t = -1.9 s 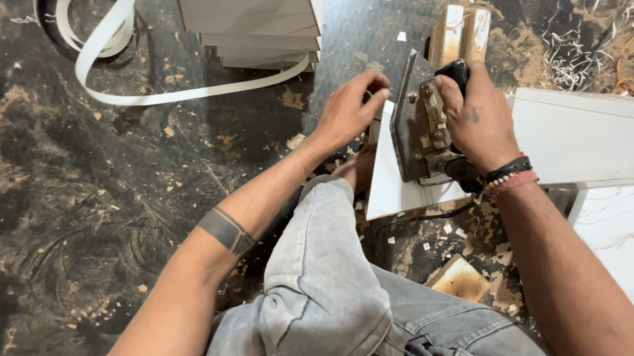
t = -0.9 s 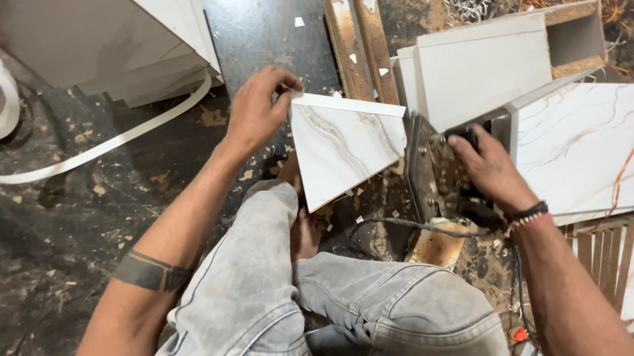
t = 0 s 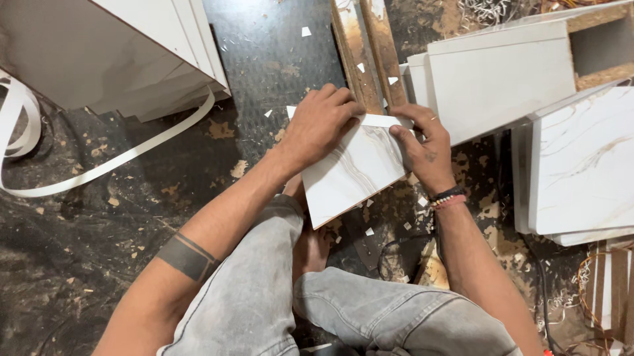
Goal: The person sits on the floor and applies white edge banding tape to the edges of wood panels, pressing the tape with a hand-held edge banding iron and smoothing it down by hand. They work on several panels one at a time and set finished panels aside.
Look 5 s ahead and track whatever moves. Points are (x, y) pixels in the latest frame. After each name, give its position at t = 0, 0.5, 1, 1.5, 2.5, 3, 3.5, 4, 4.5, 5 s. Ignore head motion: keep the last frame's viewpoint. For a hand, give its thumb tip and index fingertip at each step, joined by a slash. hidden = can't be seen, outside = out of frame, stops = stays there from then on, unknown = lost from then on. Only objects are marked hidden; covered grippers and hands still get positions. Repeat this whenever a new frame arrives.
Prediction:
left hand: (357, 121)/(361, 113) (356, 125)/(360, 115) (332, 84)/(327, 87) (379, 87)/(386, 61) (333, 88)/(313, 113) (336, 87)/(315, 111) (335, 87)/(316, 109) (334, 87)/(315, 111) (334, 83)/(320, 95) (372, 95)/(363, 101)
right hand: (393, 129)/(396, 112) (396, 127)/(397, 118) (338, 75)/(346, 91) (390, 85)/(393, 104) (382, 63)/(389, 96) (435, 59)/(403, 82) (413, 122)/(410, 129) (413, 123)/(419, 127) (336, 77)/(346, 92) (386, 84)/(391, 101)

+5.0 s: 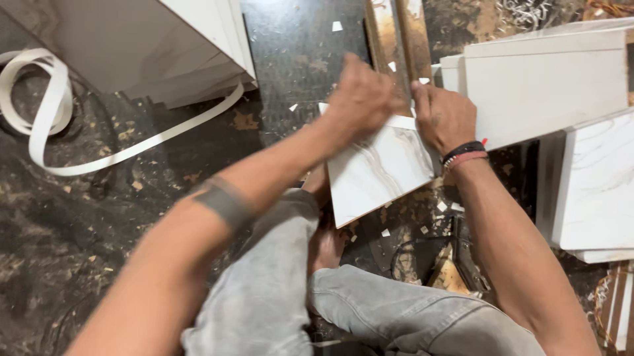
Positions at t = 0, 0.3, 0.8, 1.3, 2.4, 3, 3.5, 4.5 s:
white marble-patterned trapezoid panel piece: (374, 168) (378, 163) (376, 159) (374, 153) (372, 146) stops
roll of white edge banding tape: (48, 104) (48, 104) (48, 104) (48, 104) (26, 155) (67, 164) (76, 169) (103, 172)
left hand: (403, 95)/(391, 101) (394, 100)/(368, 101) (344, 86)/(329, 91) (235, 122)/(214, 96) (279, 172)/(288, 158) (345, 216)/(365, 195) (379, 209)/(399, 188) (399, 186)/(402, 181)
right hand: (418, 85)/(419, 102) (424, 83)/(423, 99) (415, 92)/(417, 96) (430, 86)/(431, 88) (388, 196)/(384, 176) (438, 167)/(442, 162) (432, 162)/(435, 154) (495, 209)/(497, 203)

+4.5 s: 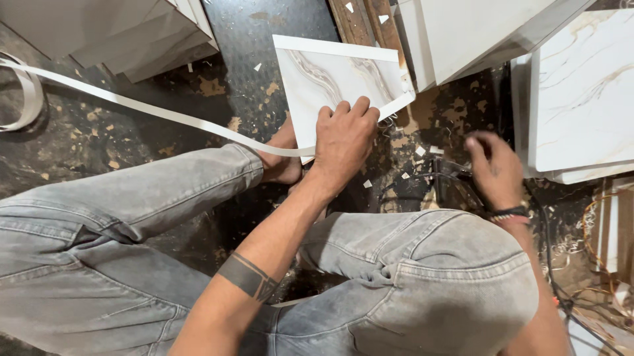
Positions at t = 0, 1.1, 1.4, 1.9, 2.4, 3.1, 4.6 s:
metal iron with black handle: (464, 186) (413, 114) (393, 116) (353, 126) (397, 116) (313, 150) (278, 175)
roll of white edge banding tape: (28, 91) outside outside outside outside outside (115, 154)
left hand: (368, 126)/(369, 120) (367, 130)/(371, 120) (367, 128)/(369, 118) (333, 148)/(330, 145) (331, 146)/(328, 145) (311, 158)/(305, 154) (310, 157)/(304, 158)
right hand: (470, 142)/(473, 138) (422, 74)/(446, 82) (403, 76)/(429, 78) (363, 92)/(390, 84) (409, 70)/(438, 70) (338, 99)/(369, 96) (321, 110)/(347, 103)

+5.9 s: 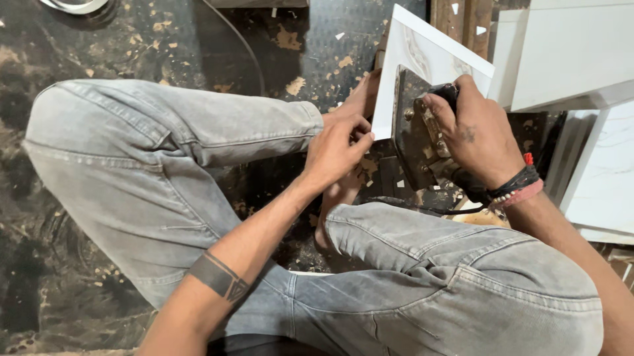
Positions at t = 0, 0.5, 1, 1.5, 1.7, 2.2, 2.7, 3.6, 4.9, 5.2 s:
metal iron with black handle: (424, 131) (493, 122) (491, 204) (525, 225) stops
white marble-patterned trapezoid panel piece: (428, 59) (428, 59) (428, 59) (439, 80) (427, 78) (429, 80) (428, 80) (416, 65) (421, 77) (418, 76)
left hand: (371, 136)/(367, 132) (370, 138)/(365, 132) (382, 144)/(385, 118) (388, 140)/(388, 129) (392, 142)/(390, 129) (401, 138)/(391, 130) (400, 138)/(389, 131) (402, 141)/(419, 106) (371, 124)/(360, 97) (369, 131)/(367, 128)
right hand: (427, 99)/(455, 100) (485, 97)/(511, 101) (488, 183)/(500, 186) (463, 139)/(489, 113) (448, 125)/(467, 105) (459, 123)/(473, 105) (446, 126)/(479, 103) (429, 67)/(462, 31) (450, 77)/(470, 59) (388, 105)/(418, 61)

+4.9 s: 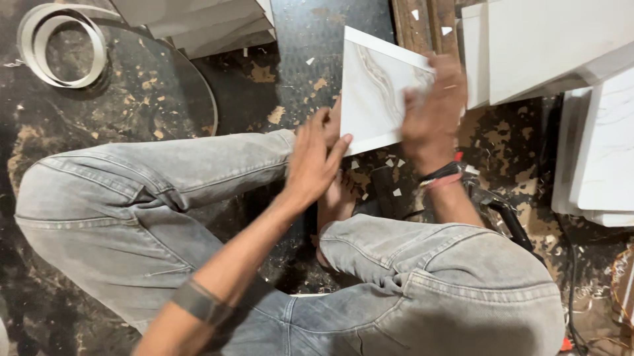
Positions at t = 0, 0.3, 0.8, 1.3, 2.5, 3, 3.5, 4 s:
white marble-patterned trapezoid panel piece: (381, 91) (380, 90) (392, 94) (393, 93) (385, 92) (394, 93) stops
left hand: (347, 142)/(333, 117) (348, 148)/(348, 144) (351, 143)/(353, 138) (352, 144)/(352, 139) (350, 148)/(353, 141) (354, 144)/(346, 122) (360, 154)/(334, 108) (362, 155)/(339, 105)
right hand: (412, 86)/(432, 63) (363, 120)/(384, 73) (474, 104)/(454, 98) (445, 125)/(458, 128) (406, 80)/(446, 43) (470, 90)/(471, 92) (445, 131)/(462, 121) (433, 129)/(451, 112)

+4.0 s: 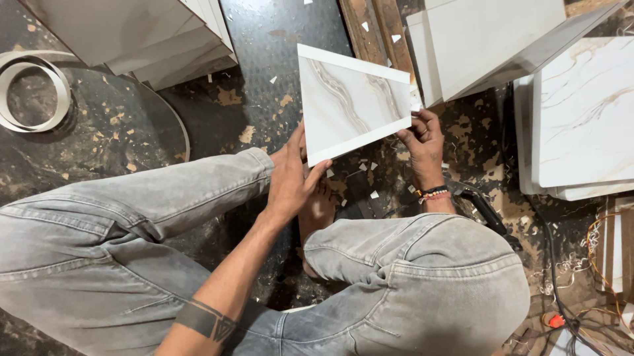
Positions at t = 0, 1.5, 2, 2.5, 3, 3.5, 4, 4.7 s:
white marble-patterned trapezoid panel piece: (352, 101) (360, 122) (360, 122) (348, 125) (349, 122) (359, 111) stops
roll of white edge banding tape: (35, 93) (35, 93) (35, 93) (32, 80) (48, 81) (67, 60) (93, 41) (126, 28)
left hand: (331, 163)/(302, 117) (302, 96)/(284, 76) (176, 141)/(197, 130) (180, 160)/(182, 152) (207, 92)/(210, 71) (302, 138)/(302, 114) (290, 89)/(293, 75) (367, 96)/(367, 88)
right hand: (398, 130)/(412, 112) (460, 113)/(457, 123) (438, 120)/(447, 122) (367, 107)/(370, 80) (365, 105)/(349, 76) (397, 134)/(397, 126) (408, 91)/(410, 84) (405, 92)/(405, 84)

